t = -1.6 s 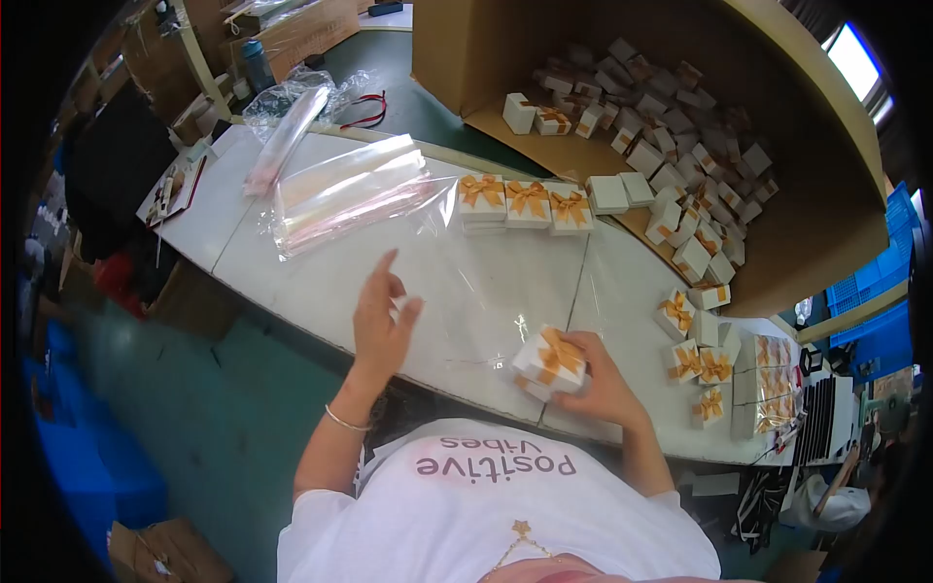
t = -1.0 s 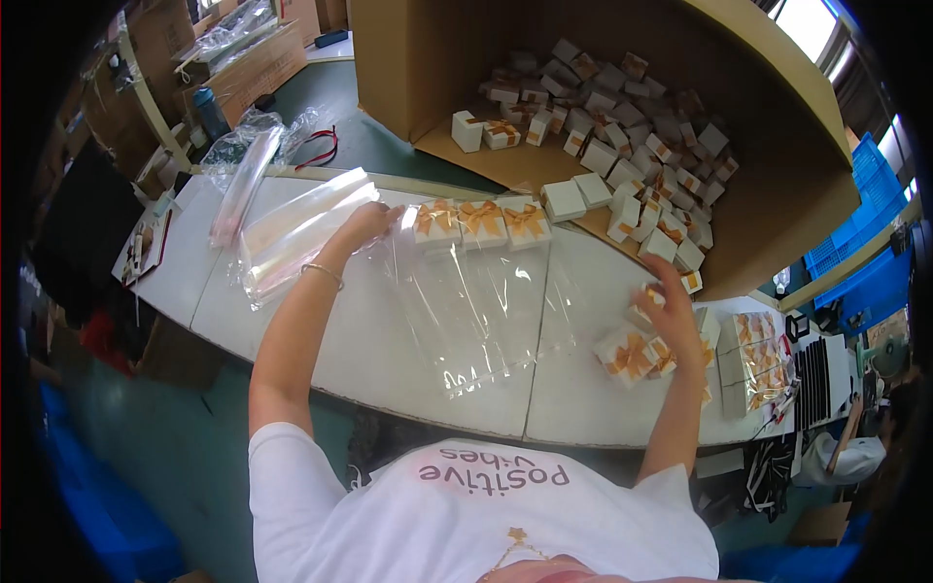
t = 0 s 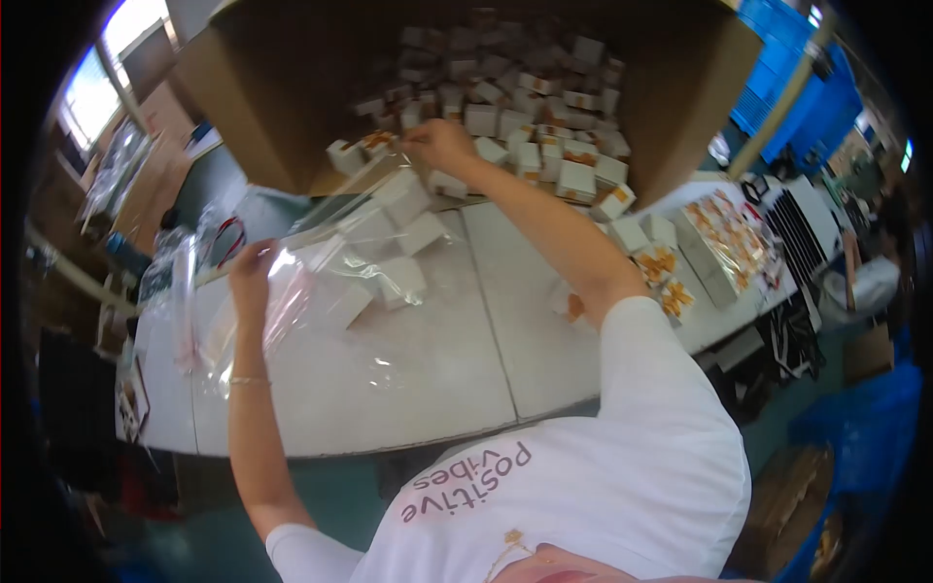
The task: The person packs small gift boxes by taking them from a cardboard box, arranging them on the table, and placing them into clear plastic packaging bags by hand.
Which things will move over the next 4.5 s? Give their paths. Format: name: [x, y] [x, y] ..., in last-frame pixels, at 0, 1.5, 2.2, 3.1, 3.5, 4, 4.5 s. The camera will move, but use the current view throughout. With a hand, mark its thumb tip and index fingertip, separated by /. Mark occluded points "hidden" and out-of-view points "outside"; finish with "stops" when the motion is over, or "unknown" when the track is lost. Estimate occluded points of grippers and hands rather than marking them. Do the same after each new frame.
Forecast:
clear plastic bag: [347, 262] [187, 350] [188, 238] [169, 237] stops
narrow pack of plastic bags: [184, 303] [184, 303] [184, 303] [184, 303] [184, 291] [169, 261] [165, 274]
left hand: [273, 248]/[272, 246] [149, 378]/[169, 368] [178, 250]/[175, 253] [146, 256]/[135, 243] [197, 291]/[188, 277] [171, 289]/[176, 273] [256, 311]/[252, 306]
right hand: [405, 150]/[407, 145] [193, 353]/[193, 325] [235, 346]/[231, 329] [307, 354]/[298, 324] [359, 348]/[355, 318] [396, 344]/[398, 319] [421, 365]/[415, 344]

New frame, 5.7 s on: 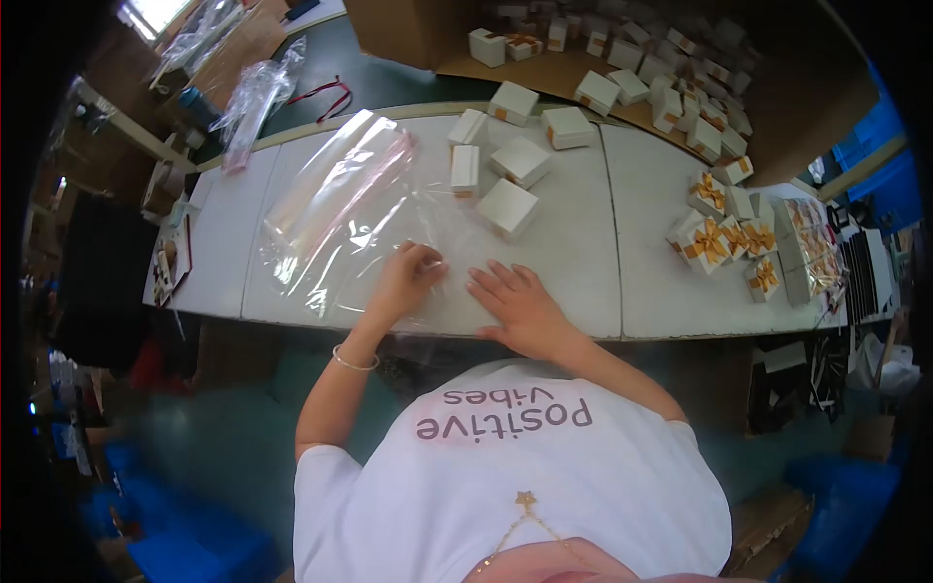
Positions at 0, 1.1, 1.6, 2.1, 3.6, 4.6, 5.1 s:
clear plastic bag: [364, 255] [378, 226] [373, 246] [340, 251] [289, 286] [304, 309] [313, 296]
white gift box with gold bow: [507, 207] [507, 211] [545, 247] [536, 247] [442, 203] [444, 197] [451, 267]
white gift box with gold bow: [465, 171] [465, 171] [465, 171] [465, 171] [424, 265] [429, 290] [429, 290]
left hand: [444, 268]/[438, 262] [407, 249]/[405, 244] [381, 257]/[378, 254] [355, 263]/[353, 260] [298, 305]/[296, 304] [312, 300]/[308, 297] [326, 286]/[322, 283]
right hand: [476, 334]/[472, 287] [514, 241]/[522, 202] [546, 234]/[576, 230] [521, 283]/[537, 233] [453, 277]/[423, 243] [474, 246]/[459, 197] [465, 302]/[468, 253]

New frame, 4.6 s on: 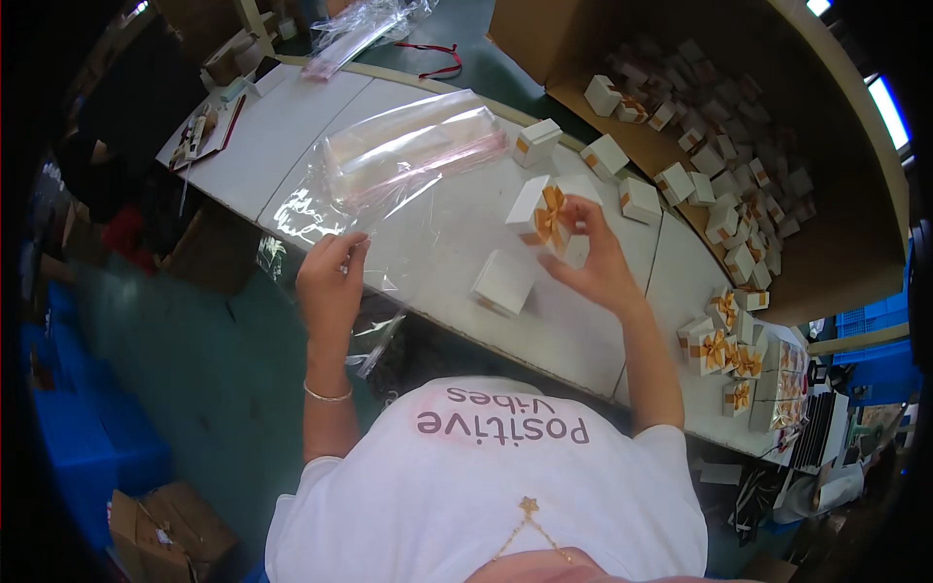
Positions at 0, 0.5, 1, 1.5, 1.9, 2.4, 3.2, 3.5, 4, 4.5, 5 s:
clear plastic bag: [350, 248] [367, 239] [426, 221] [514, 226] [493, 238] [476, 243] [439, 265] [446, 266] [437, 219] [462, 236] [500, 259]
white gift box with gold bow: [538, 213] [511, 276] [576, 268] [584, 274] [542, 255] [489, 233] [452, 209] [454, 220] [441, 160] [471, 163] [497, 182]
white gift box with gold bow: [503, 283] [503, 283] [545, 291] [520, 275] [502, 263] [480, 250] [436, 227] [439, 234] hidden hidden hidden
left hand: [364, 243]/[360, 238] [386, 236]/[382, 232] [465, 234]/[460, 228] [598, 250]/[600, 240] [616, 269]/[619, 262] [399, 300]/[386, 287] [404, 292]/[424, 308] [397, 299]/[409, 309] [389, 271]/[406, 278] [400, 281]/[415, 293] [482, 203]/[497, 177]
right hand: [540, 268]/[550, 220] [505, 313]/[532, 272] [550, 312]/[575, 266] [553, 289]/[592, 251] [534, 282]/[563, 236] [479, 265]/[509, 214] [442, 238]/[466, 196] [443, 240]/[473, 203] [437, 187]/[454, 144] [466, 198]/[485, 152] [480, 209]/[503, 166]

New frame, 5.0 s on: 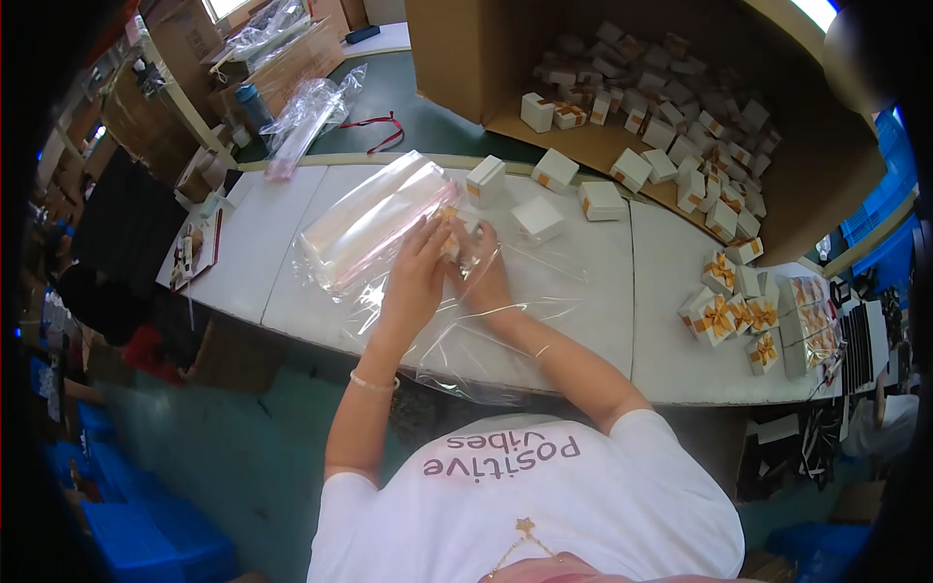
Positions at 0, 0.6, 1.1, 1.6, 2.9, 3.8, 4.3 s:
clear plastic bag: [474, 303] [480, 296] [468, 281] [494, 281] [471, 284] [463, 287] [455, 297]
white gift box with gold bow: [453, 233] [467, 227] [462, 216] [457, 207] stops
white gift box with gold bow: [485, 178] [485, 178] [531, 203] [679, 331] [626, 298] [615, 310] [594, 337]
white gift box with gold bow: [536, 219] [536, 219] [536, 219] [536, 219] [536, 219] [595, 331] [569, 366]
left hand: [439, 259]/[444, 232] [465, 258]/[464, 234] [454, 247]/[458, 225] [586, 315]/[602, 263] [434, 364]/[440, 316] [409, 342]/[404, 317] [449, 351]/[442, 344]
right hand: [449, 262]/[455, 217] [559, 363]/[533, 333] [522, 225]/[531, 189] [661, 354]/[706, 321] [623, 334]/[646, 292] [616, 352]/[631, 303] [603, 384]/[604, 320]

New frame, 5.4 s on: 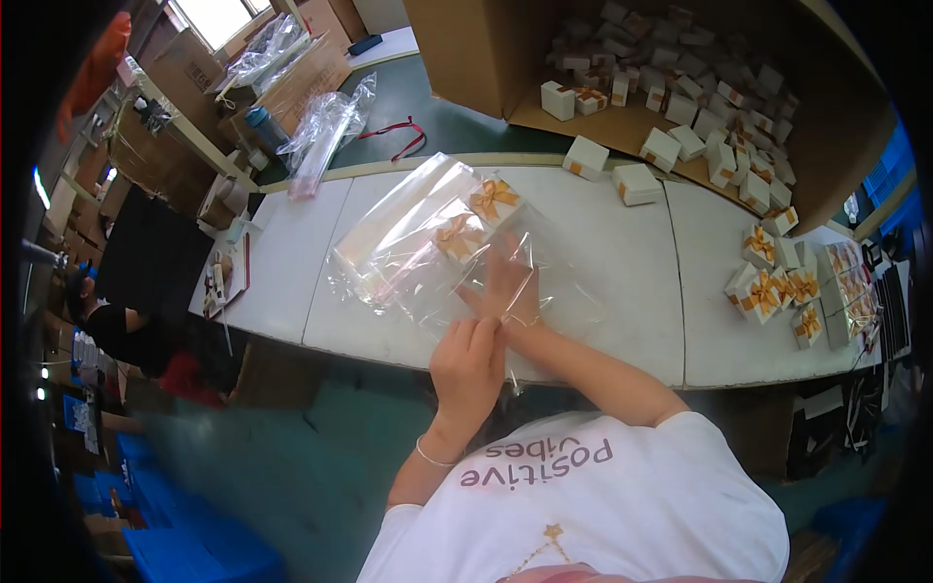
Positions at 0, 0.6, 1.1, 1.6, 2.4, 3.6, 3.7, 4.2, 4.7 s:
clear plastic bag: [488, 270] [506, 279] [506, 271] [510, 270] [511, 285] [490, 287] [490, 287] [486, 292] [553, 283]
white gift box with gold bow: [636, 184] [630, 186] [619, 246] [623, 241] [623, 241] [629, 345] [603, 323] [471, 320] hidden
white gift box with gold bow: [586, 157] [586, 157] [586, 157] [639, 185] [642, 324] [659, 321] [637, 315] [478, 283] [503, 247]
left hand: [501, 325]/[495, 325] [477, 322]/[472, 326] [466, 317]/[464, 320] [461, 318]/[458, 321] [469, 320]/[461, 319] [634, 373]/[628, 323] [589, 373]/[580, 356] [459, 355]/[428, 321] [539, 368]/[543, 326]
right hand: [459, 287]/[484, 245] [611, 218]/[614, 196] [601, 203]/[626, 213] [637, 217]/[654, 175] [651, 292]/[676, 279] [649, 354]/[655, 303] [622, 356]/[647, 294] [482, 324]/[480, 268] [497, 267]/[520, 232]

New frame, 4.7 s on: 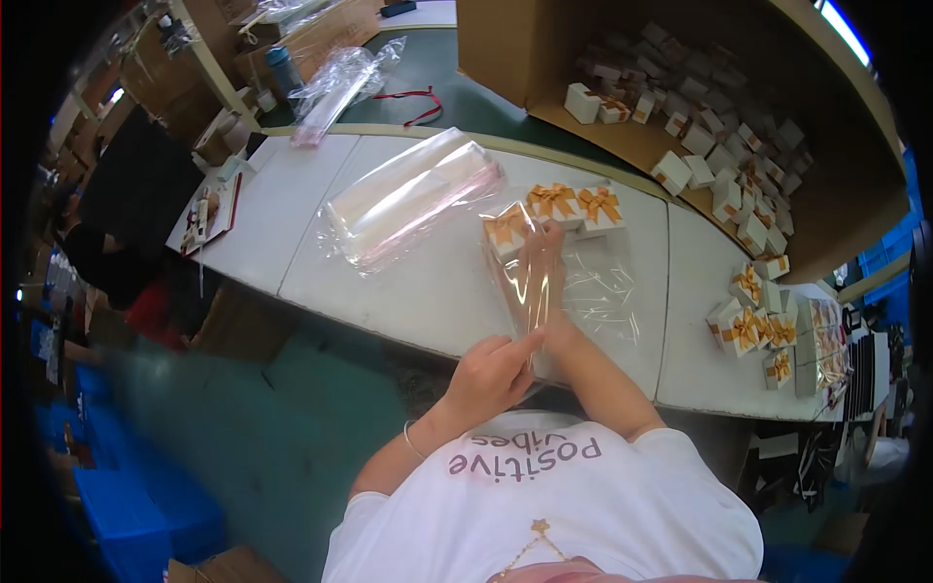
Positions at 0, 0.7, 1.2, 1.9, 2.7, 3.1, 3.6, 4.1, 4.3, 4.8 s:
clear plastic bag: [554, 277] [608, 264] [574, 240] [620, 264] [577, 244] [558, 224] [539, 234] stops
pair of white gift boxes with gold bows: [736, 328] [736, 328] [736, 328] [754, 319] [607, 321] [586, 191] [592, 205] stops
white gift box with gold bow: [507, 232] [545, 221] [500, 188] stops
white gift box with gold bow: [762, 326] [762, 326] [762, 326] [762, 326] [762, 326] [762, 326] [759, 325] [717, 359] [714, 365] [722, 317]
white gift box with gold bow: [748, 284] [748, 284] [748, 284] [748, 284] [748, 284] [748, 284] [748, 284] [741, 293] [708, 299] [704, 305]
left hand: [524, 359]/[539, 318] [577, 353]/[596, 322] [517, 300]/[519, 267] [684, 362]/[717, 311] [594, 269]/[600, 259] [604, 269]/[608, 265] [705, 341]/[727, 304] [723, 291]/[740, 280] [695, 297]/[709, 276] [712, 280]/[710, 305]
right hand: [498, 251]/[526, 221] [530, 258]/[561, 248] [551, 313]/[549, 300] [737, 335]/[770, 313] [586, 354]/[618, 305] [579, 217]/[596, 190] [743, 319]/[774, 314] [711, 400]/[741, 344] [712, 401]/[727, 357] [700, 344]/[745, 319]

